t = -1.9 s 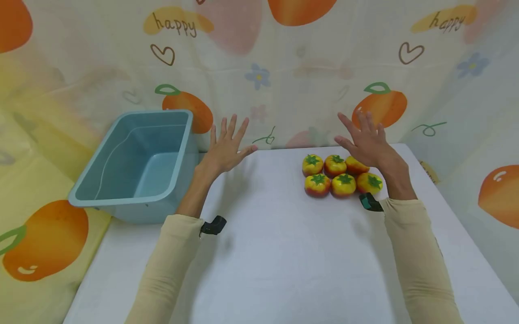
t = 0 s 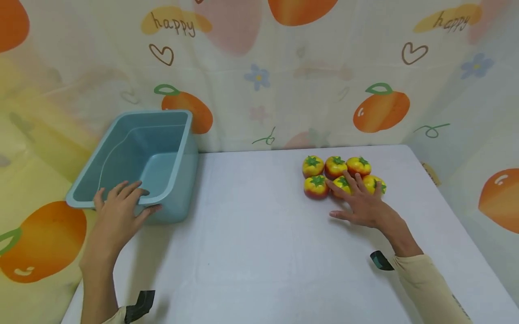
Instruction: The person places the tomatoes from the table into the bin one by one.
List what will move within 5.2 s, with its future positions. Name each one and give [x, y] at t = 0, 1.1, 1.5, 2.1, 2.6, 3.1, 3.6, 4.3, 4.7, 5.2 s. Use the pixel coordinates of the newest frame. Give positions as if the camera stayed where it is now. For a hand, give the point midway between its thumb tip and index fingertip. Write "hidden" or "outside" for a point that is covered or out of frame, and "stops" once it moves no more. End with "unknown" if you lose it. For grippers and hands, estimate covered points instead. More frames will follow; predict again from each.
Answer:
light blue plastic bin: [138, 166] [207, 166] [233, 162] [253, 157] [257, 155] stops
left hand: [151, 201] [220, 209] [250, 202] [274, 194] [275, 194] [269, 194] [272, 188] [216, 125] [222, 129] [222, 124]

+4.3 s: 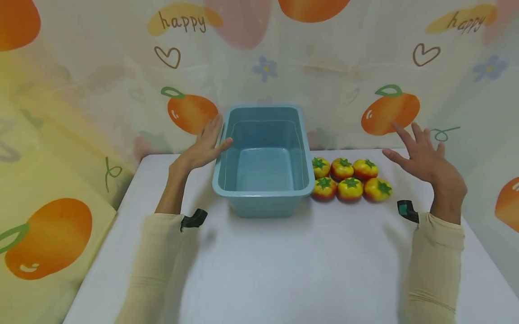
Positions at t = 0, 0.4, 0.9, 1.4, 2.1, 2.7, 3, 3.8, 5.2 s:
red and yellow tomato: [378, 190] [378, 190] [378, 190] [378, 190] [380, 189] [393, 183] [395, 168] [361, 137] [285, 151]
right hand: [382, 137] [389, 152] [378, 182] [374, 189] [376, 190] [388, 190] [385, 178] [352, 148] [281, 163]

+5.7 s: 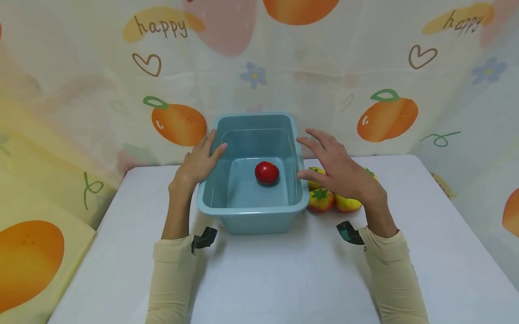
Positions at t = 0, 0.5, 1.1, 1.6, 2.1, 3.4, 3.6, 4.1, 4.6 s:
right hand: [293, 159] [325, 146] [337, 145] [353, 146] [359, 148] [363, 154] [365, 154] [370, 154] [371, 156]

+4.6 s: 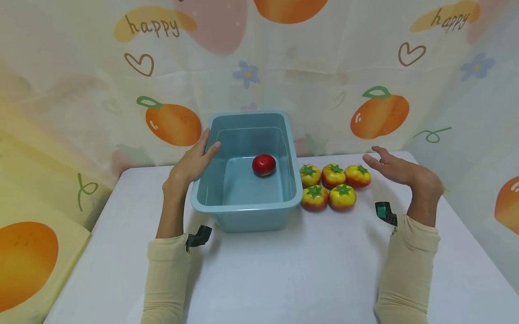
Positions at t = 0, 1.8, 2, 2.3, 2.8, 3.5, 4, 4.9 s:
red and yellow tomato: [358, 176] [361, 173] [366, 168] [368, 159] [370, 150] [369, 142] [367, 138] [357, 133]
right hand: [363, 153] [360, 174] [366, 169] [367, 162] [368, 154] [365, 145] [361, 142] [353, 135]

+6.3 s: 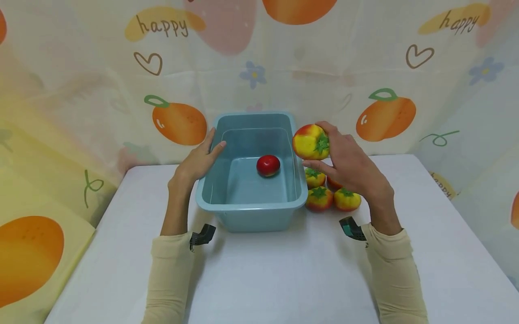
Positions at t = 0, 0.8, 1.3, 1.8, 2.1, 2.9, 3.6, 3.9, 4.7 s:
red and yellow tomato: [311, 142] [271, 192] stops
red and yellow tomato: [347, 199] [347, 199] [347, 199] [347, 199] [347, 199] [347, 199] [345, 198] [352, 198] [361, 181]
right hand: [304, 146] [278, 158] [298, 148] [317, 142] [328, 141] [348, 179] [343, 202] [348, 201] [354, 184]

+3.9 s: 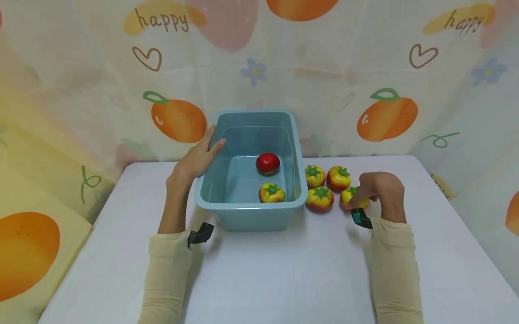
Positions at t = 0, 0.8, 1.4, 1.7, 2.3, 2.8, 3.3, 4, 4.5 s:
red and yellow tomato: [353, 199] [362, 182] [357, 164] [351, 161] [342, 157] [327, 155] [299, 155] [232, 199] [232, 199]
right hand: [348, 201] [354, 184] [349, 166] [340, 164] [333, 158] [319, 153] [291, 152] [269, 163] [291, 155]

